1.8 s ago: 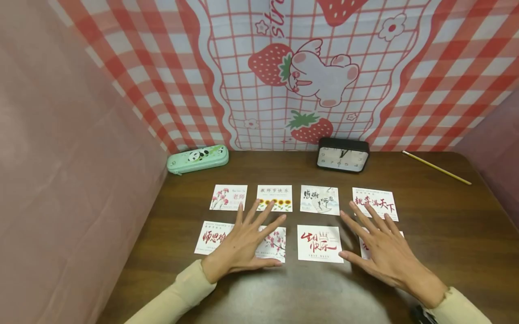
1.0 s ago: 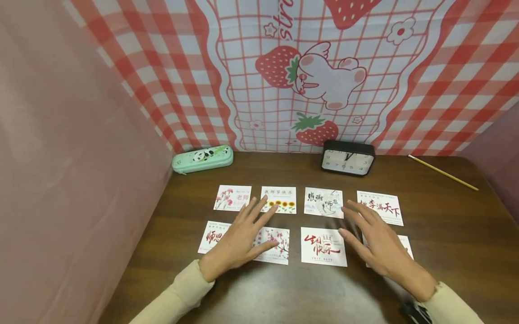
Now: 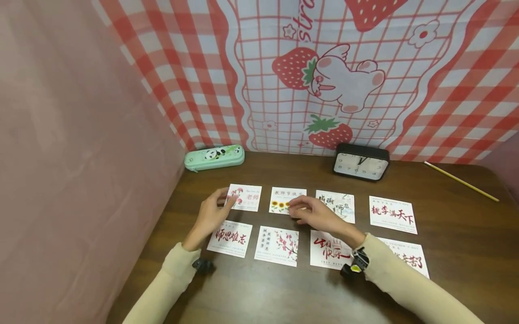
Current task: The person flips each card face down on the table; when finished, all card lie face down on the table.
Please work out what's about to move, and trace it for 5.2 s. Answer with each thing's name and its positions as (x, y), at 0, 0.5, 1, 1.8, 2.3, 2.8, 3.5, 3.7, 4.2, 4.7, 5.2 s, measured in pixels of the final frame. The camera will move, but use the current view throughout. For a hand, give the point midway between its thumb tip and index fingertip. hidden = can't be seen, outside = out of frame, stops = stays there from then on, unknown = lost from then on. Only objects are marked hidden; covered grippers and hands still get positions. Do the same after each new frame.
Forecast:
left hand: (233, 193) (229, 190) (230, 191) (237, 197) (246, 196) (244, 192) (230, 189) (227, 191) (228, 197) (231, 200) (231, 200)
right hand: (288, 208) (265, 198) (261, 194) (263, 189) (253, 193) (247, 194) (259, 191) stops

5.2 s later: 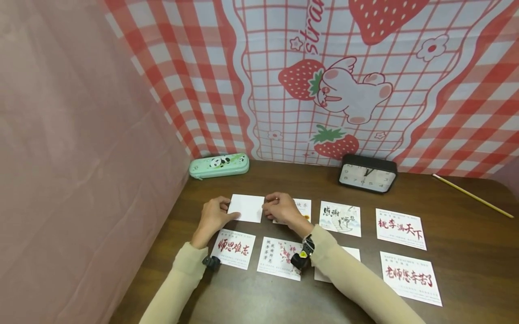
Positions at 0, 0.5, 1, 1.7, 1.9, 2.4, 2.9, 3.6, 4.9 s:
left hand: (235, 208) (245, 204) (272, 203) (281, 202) (281, 203) (283, 204) (284, 203) (284, 205) (288, 210)
right hand: (263, 203) (282, 195) (303, 198) (312, 205) stops

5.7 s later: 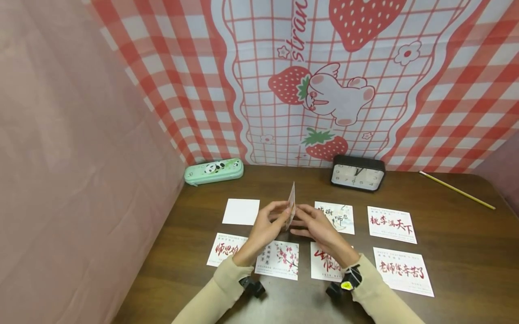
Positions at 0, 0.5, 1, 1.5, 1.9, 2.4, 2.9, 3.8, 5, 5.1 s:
left hand: (290, 206) (285, 202) (274, 201) (272, 208) (274, 210) (275, 209) (277, 209) (312, 208) (326, 212) (326, 212)
right hand: (293, 207) (294, 206) (302, 209) (305, 210) (304, 209) (303, 210) (304, 208) (330, 210) (354, 216) (354, 216)

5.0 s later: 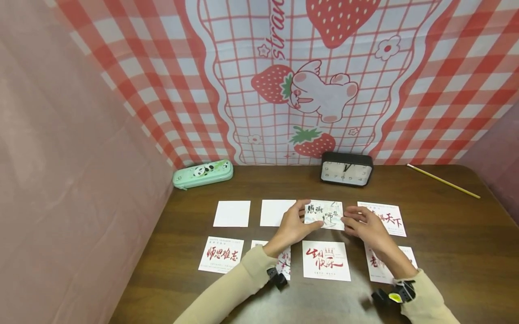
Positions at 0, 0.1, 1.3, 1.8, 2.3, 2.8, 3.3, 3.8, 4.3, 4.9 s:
left hand: (315, 210) (315, 211) (316, 211) (316, 209) (320, 205) (322, 203) (318, 199) (319, 199) (315, 203) (310, 210)
right hand: (343, 213) (344, 213) (343, 208) (346, 205) (340, 201) (326, 205) (323, 205) (327, 205) (340, 205) (344, 208)

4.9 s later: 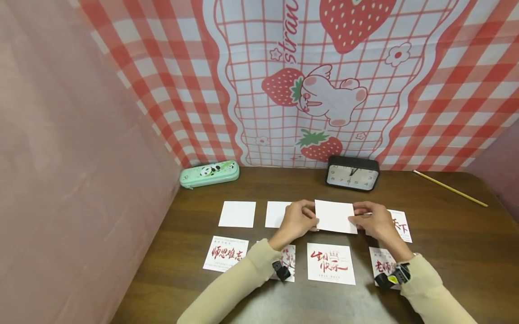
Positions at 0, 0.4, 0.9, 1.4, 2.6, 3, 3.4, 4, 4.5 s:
left hand: (316, 212) (316, 215) (318, 212) (320, 210) (376, 215) (378, 214) (379, 215) (380, 216) (385, 215)
right hand: (350, 211) (350, 213) (349, 213) (354, 211) (414, 220) (415, 219) (407, 221) (411, 220) (409, 211)

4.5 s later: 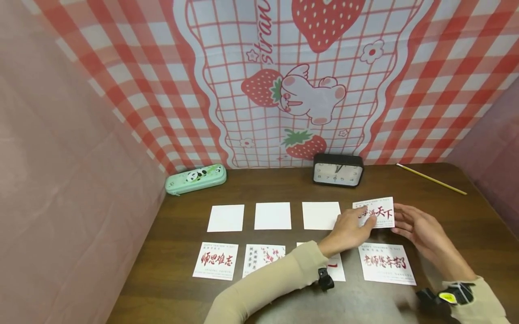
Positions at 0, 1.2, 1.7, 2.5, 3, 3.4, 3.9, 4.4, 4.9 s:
left hand: (369, 210) (370, 197) (361, 201) (354, 209) (354, 209) (355, 208) (346, 213) (295, 223) (247, 227)
right hand: (393, 205) (372, 206) (381, 207) (391, 208) (391, 209) (394, 207) (370, 205) (323, 222) (279, 237)

